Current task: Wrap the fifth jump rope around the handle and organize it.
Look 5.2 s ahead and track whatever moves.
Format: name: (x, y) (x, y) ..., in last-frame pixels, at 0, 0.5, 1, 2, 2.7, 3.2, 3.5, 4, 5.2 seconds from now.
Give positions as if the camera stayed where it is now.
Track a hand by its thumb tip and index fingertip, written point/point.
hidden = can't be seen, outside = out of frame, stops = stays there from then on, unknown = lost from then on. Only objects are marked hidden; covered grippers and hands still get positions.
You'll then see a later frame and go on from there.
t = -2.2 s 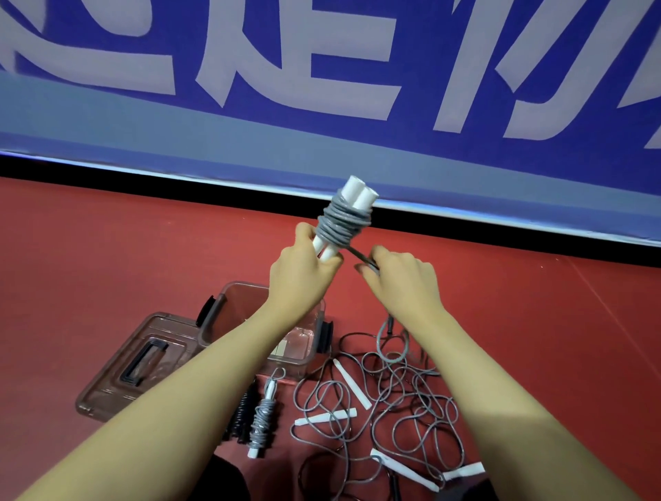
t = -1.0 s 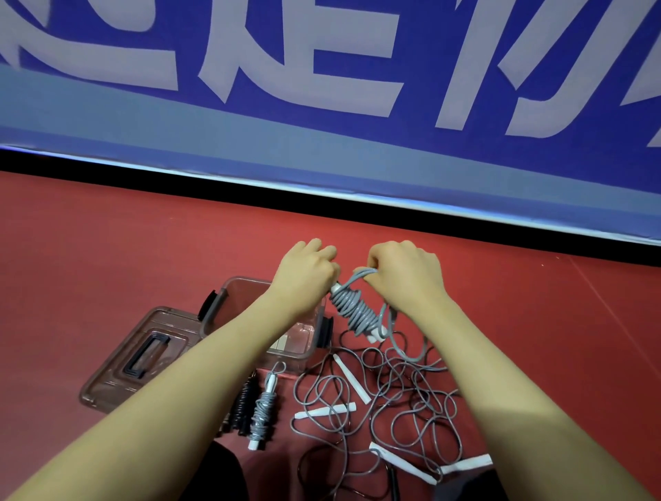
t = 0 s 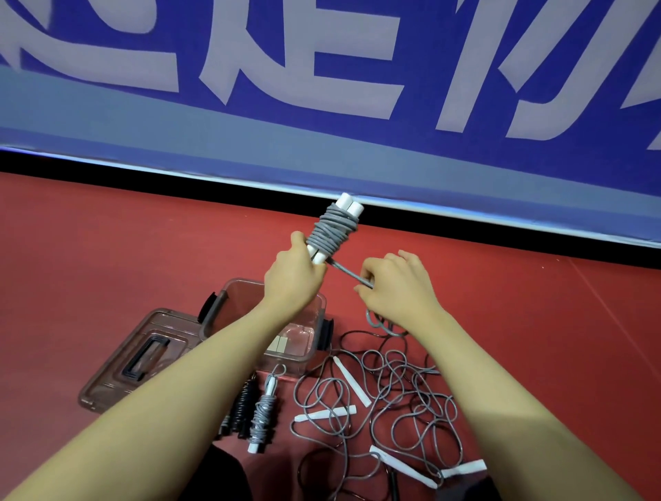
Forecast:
coiled gray jump rope with white handles: (333, 230) (333, 275) (352, 304) (346, 217) (341, 263) (332, 285) (347, 272) (355, 262) (329, 248)
left hand: (319, 259)/(304, 249) (301, 274)/(304, 265) (319, 280)/(316, 271) (340, 247)/(331, 227) (302, 270)/(306, 264) (294, 310)/(306, 292) (316, 252)/(307, 212) (361, 281)/(351, 244) (329, 263)/(325, 233)
right hand: (356, 278)/(361, 275) (367, 281)/(361, 280) (364, 260)/(352, 267) (356, 259)/(367, 264) (343, 279)/(344, 286) (331, 285)/(340, 273) (338, 262)/(361, 258) (356, 253)/(357, 251) (371, 251)/(360, 267)

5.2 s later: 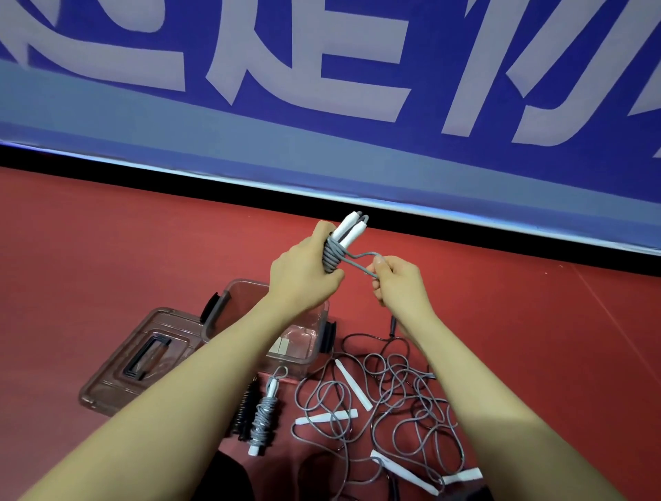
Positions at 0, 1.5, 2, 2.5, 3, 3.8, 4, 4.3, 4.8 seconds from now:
coiled gray jump rope with white handles: (336, 251) (347, 266) (352, 262) (348, 262) (350, 264) (349, 260) (347, 258) (350, 265) (352, 255)
left hand: (336, 266)/(331, 236) (346, 279)/(346, 240) (355, 283)/(350, 246) (348, 282)/(346, 244) (351, 283)/(350, 258) (358, 279)/(343, 259) (360, 270)/(352, 260) (354, 230)/(353, 263) (353, 231)/(343, 260)
right hand: (377, 255)/(366, 271) (356, 263)/(351, 254) (367, 255)/(357, 246) (367, 257)/(346, 250) (364, 254)/(365, 234) (363, 254)/(372, 249) (362, 254)/(371, 247) (359, 251)/(372, 252) (365, 252)/(368, 250)

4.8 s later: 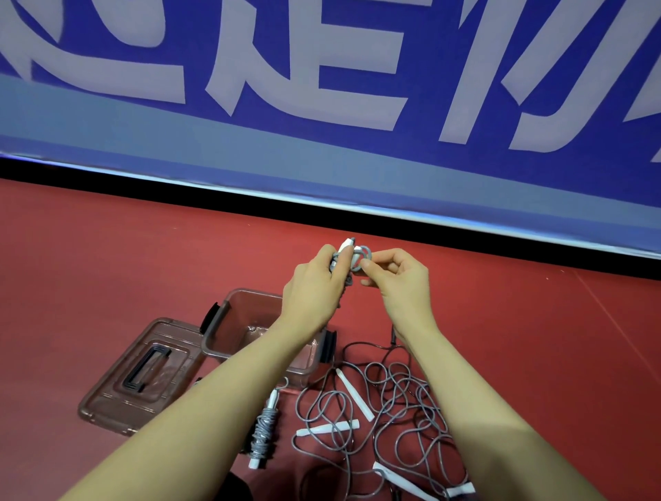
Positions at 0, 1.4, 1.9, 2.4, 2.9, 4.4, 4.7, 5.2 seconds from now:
coiled gray jump rope with white handles: (350, 265) (339, 259) (354, 267) (339, 271) (346, 280) (363, 269) (365, 273) (344, 273)
left hand: (350, 242)/(341, 270) (363, 242)/(339, 271) (357, 291)/(346, 253) (337, 281)/(323, 266) (341, 304)/(336, 279) (356, 258)/(343, 271) (353, 264)/(349, 269) (341, 266)/(335, 283)
right hand: (363, 262)/(366, 261) (371, 260)/(372, 245) (369, 261)/(377, 262) (355, 274)/(357, 274) (367, 254)/(364, 243) (379, 240)/(367, 249) (383, 239)/(373, 250) (358, 256)/(348, 257)

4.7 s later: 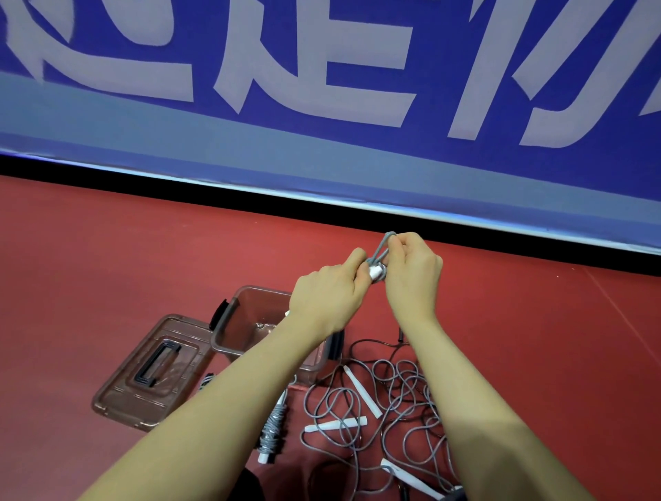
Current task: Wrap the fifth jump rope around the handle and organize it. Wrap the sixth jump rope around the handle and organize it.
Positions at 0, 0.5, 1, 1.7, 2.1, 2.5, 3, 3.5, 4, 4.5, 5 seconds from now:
coiled gray jump rope with white handles: (375, 271) (354, 271) (296, 289) (208, 379) (212, 382) (214, 380) (219, 399) (219, 399) (219, 399) (219, 399) hidden
loose gray jump rope with white handles: (393, 399) (393, 399) (393, 399) (393, 399) (393, 399) (393, 399) (393, 399) (394, 395) (401, 384) (384, 378) (386, 315)
left hand: (363, 262)/(358, 266) (350, 264)/(344, 280) (294, 286)/(299, 281) (209, 378)/(199, 386) (213, 380)/(208, 390) (214, 383)/(208, 387) (304, 395)/(301, 398) (350, 414)/(349, 403) (348, 381)/(347, 374) (362, 319)/(352, 326) (368, 199)/(368, 216)
right hand: (393, 236)/(383, 247) (367, 253)/(358, 254) (315, 301)/(299, 297) (236, 389)/(224, 389) (231, 395)/(219, 403) (240, 394)/(231, 394) (327, 390)/(320, 392) (361, 425)/(350, 416) (368, 393)/(360, 375) (391, 327)/(381, 316) (386, 295)/(376, 281)

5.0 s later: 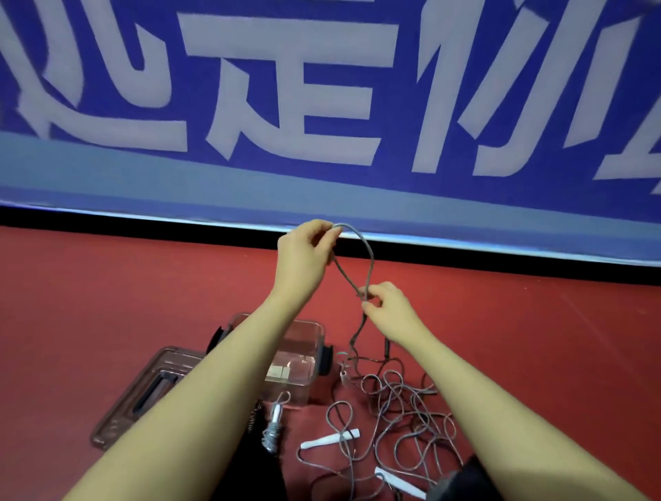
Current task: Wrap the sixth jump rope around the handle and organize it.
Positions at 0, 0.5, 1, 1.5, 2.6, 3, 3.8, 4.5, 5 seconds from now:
loose gray jump rope with white handles: (364, 320) (355, 311) (347, 304) (358, 289) (371, 300) (354, 305) (373, 300) (356, 302) (357, 301)
left hand: (338, 225)/(340, 238) (344, 317)/(351, 300) (347, 279)/(344, 288) (355, 261)/(357, 268) (361, 304)/(361, 305) (347, 266)/(345, 285) (364, 300)/(360, 307) (350, 300)/(356, 293) (357, 278)/(356, 287)
right hand: (362, 303)/(353, 293) (357, 280)/(354, 292) (353, 318)/(351, 303) (344, 312)/(347, 319) (393, 261)/(381, 273) (364, 276)/(352, 281) (386, 260)/(380, 262) (378, 269)/(368, 277) (359, 308)/(358, 302)

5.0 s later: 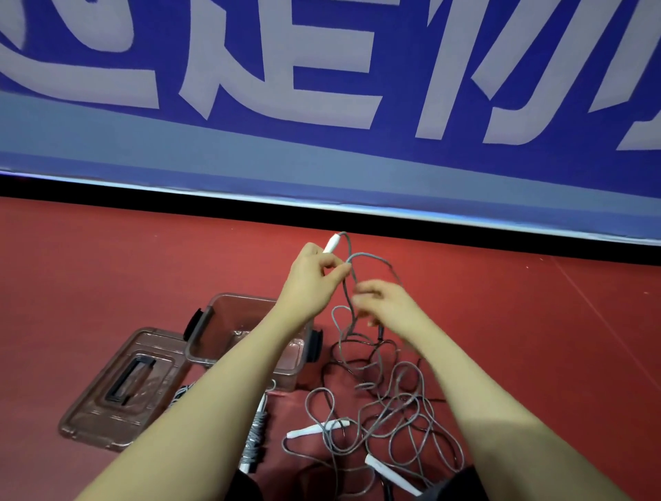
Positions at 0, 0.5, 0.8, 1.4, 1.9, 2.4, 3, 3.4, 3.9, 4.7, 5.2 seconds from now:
loose gray jump rope with white handles: (349, 287) (352, 287) (358, 279) (343, 285) (351, 293) (345, 284) (344, 284) (336, 284) (334, 296) (340, 283) (341, 286)
left hand: (350, 262)/(348, 274) (347, 297)/(354, 288) (360, 275)/(359, 266) (340, 238)/(336, 265) (339, 306)/(354, 288) (342, 263)/(338, 275) (338, 292)/(337, 277) (336, 265)/(335, 271) (324, 270)/(333, 262) (345, 255)/(339, 264) (351, 295)/(343, 298)
right hand: (351, 298)/(350, 290) (374, 249)/(361, 256) (381, 241)/(368, 246) (346, 307)/(343, 320) (390, 244)/(373, 250) (363, 283)/(348, 279) (368, 252)/(358, 251) (360, 254)/(349, 254) (359, 269)/(346, 276) (336, 317)/(334, 317) (381, 243)/(365, 246)

